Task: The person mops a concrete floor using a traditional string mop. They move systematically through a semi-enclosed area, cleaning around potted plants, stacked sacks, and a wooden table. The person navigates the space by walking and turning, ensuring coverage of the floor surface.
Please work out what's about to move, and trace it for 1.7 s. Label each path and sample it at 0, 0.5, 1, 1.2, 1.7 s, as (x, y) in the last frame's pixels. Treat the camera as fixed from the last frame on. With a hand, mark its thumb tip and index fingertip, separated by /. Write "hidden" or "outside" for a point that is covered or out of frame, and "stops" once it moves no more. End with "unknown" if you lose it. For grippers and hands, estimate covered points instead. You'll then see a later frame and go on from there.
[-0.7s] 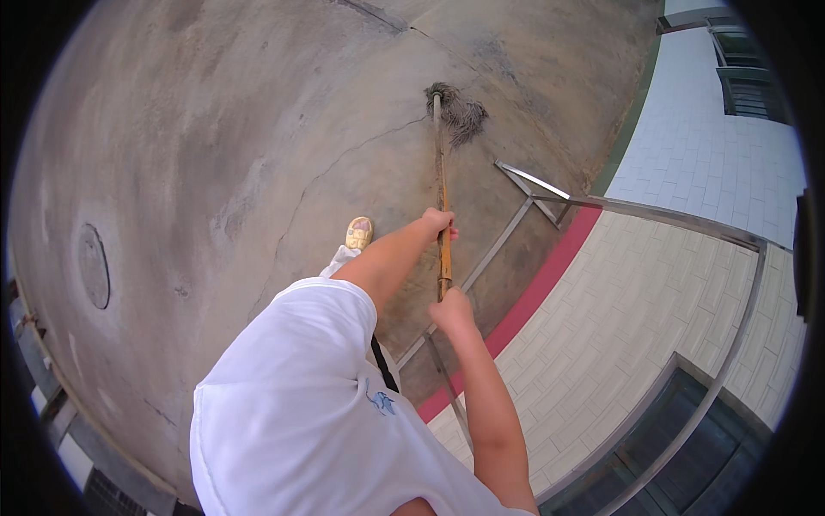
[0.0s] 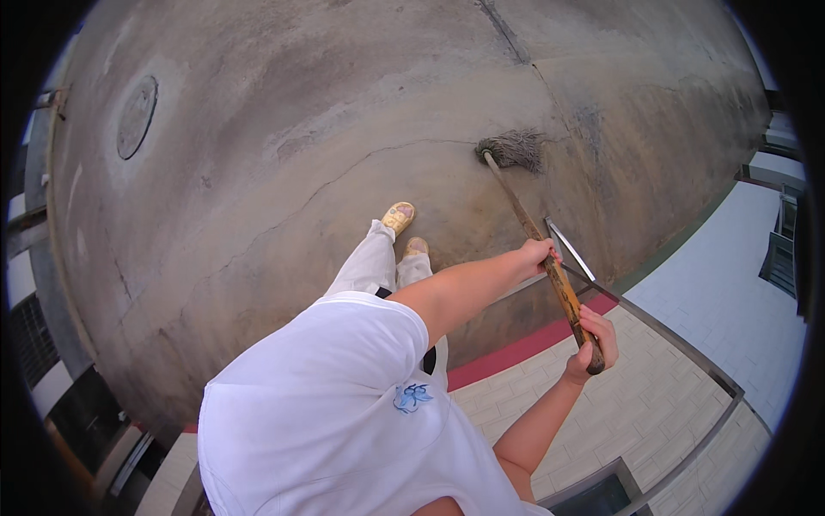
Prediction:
string mop with wooden handle: (523, 219) (327, 256) (203, 343) (198, 345) (218, 285)
left hand: (554, 244)/(553, 249) (388, 232)/(389, 238) (227, 319)/(228, 322) (222, 322)/(224, 325) (260, 257)/(270, 260)
right hand: (589, 337)/(588, 320) (430, 284)/(424, 270) (204, 346)/(198, 343) (192, 345)/(192, 344) (224, 302)/(231, 303)

